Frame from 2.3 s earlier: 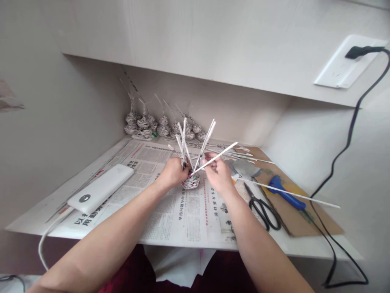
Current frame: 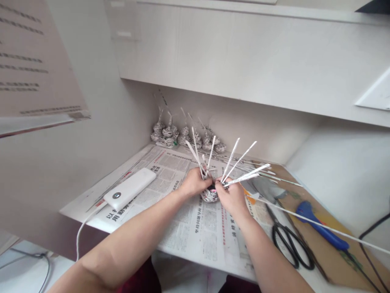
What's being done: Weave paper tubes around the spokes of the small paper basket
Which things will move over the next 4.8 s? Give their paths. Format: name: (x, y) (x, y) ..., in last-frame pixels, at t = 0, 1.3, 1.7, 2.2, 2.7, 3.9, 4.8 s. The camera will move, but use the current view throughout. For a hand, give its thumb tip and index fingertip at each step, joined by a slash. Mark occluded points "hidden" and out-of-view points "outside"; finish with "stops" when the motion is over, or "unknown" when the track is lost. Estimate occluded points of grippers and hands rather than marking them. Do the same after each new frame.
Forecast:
right hand: (217, 182)/(214, 182) (213, 181)/(213, 188) (215, 183)/(212, 179) (216, 186)/(214, 185) (222, 201)/(220, 191) (216, 184)/(213, 183) (217, 189)/(214, 187)

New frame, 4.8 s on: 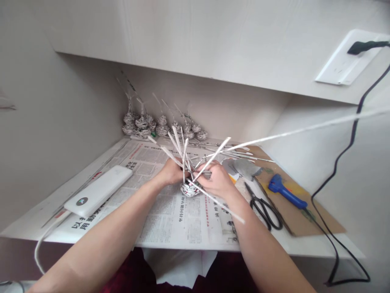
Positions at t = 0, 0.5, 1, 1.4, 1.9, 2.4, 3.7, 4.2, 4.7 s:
right hand: (197, 175)/(195, 174) (204, 166)/(201, 167) (201, 172)/(200, 173) (203, 175)/(197, 172) (197, 172)/(196, 170) (205, 172)/(205, 165) (202, 178)/(197, 177) (204, 177)/(202, 178) (204, 174)/(203, 178)

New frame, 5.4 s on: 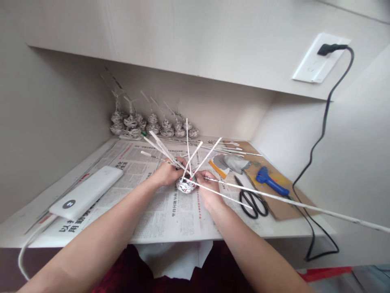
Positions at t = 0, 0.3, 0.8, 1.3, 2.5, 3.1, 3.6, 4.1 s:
right hand: (196, 172)/(196, 176) (195, 171)/(195, 172) (196, 171)/(197, 173) (196, 173)/(195, 174) (192, 171)/(194, 170) (203, 164)/(203, 164) (201, 173)/(199, 163) (201, 166)/(202, 171)

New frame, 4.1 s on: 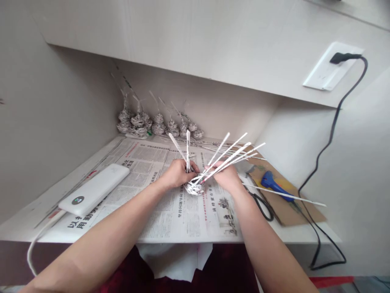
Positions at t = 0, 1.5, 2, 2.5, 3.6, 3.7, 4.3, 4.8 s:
right hand: (207, 168)/(209, 173) (201, 169)/(200, 172) (201, 176)/(194, 171) (205, 181)/(202, 180) (205, 181)/(204, 180) (206, 183)/(203, 182) (207, 185)/(204, 179) (212, 180)/(210, 177)

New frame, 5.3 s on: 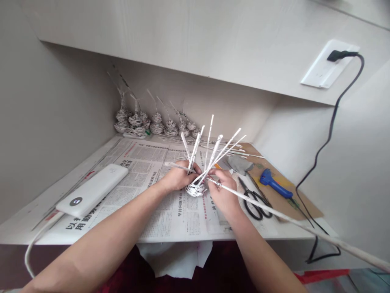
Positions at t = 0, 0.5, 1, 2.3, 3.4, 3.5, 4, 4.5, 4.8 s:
small woven paper basket with spokes: (196, 188) (192, 176) (182, 163) hidden (183, 180) (183, 181) (184, 183) stops
blue hot glue gun: (275, 184) (275, 184) (275, 184) (275, 184) (225, 180) (224, 180) (221, 184) (215, 185) (213, 187)
left hand: (198, 175)/(201, 176) (193, 165)/(193, 166) (182, 156)/(180, 154) unknown
right hand: (210, 177)/(207, 175) (211, 168)/(208, 166) (208, 175)/(204, 173) (264, 192)/(268, 197) (227, 193)/(223, 195) (225, 193)/(221, 193) (222, 194)/(219, 191) (222, 198)/(218, 196) (220, 200)/(217, 198)

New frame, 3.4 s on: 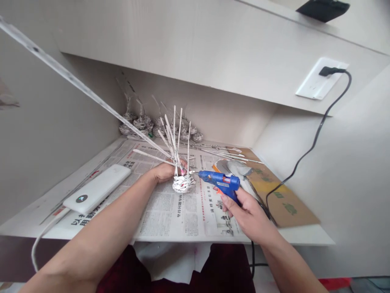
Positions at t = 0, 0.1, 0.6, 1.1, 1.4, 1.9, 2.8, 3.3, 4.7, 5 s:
small woven paper basket with spokes: (183, 182) (183, 183) (184, 184) (184, 186) (184, 186) (183, 188) (176, 175) (175, 170) hidden (177, 168)
blue hot glue gun: (223, 183) (223, 183) (219, 186) (213, 188) (211, 189) (215, 187) (264, 188) (272, 191) hidden (276, 189)
long rolled paper tube: hidden hidden hidden hidden hidden hidden hidden hidden (202, 122) (279, 167)
left hand: (186, 174)/(187, 171) (186, 175)/(187, 171) (187, 177)/(187, 172) (188, 179)/(188, 174) (188, 179)/(189, 174) (187, 180)/(188, 177) (182, 168)/(180, 164) (178, 161)/(176, 158) unknown
right hand: (224, 195)/(221, 198) (223, 195)/(219, 196) (220, 196)/(217, 194) (220, 200)/(216, 198) (217, 202)/(215, 200) (222, 197)/(224, 205) (265, 192)/(266, 187) (278, 191)/(276, 187) (209, 124)/(203, 125) (207, 162)/(190, 155)

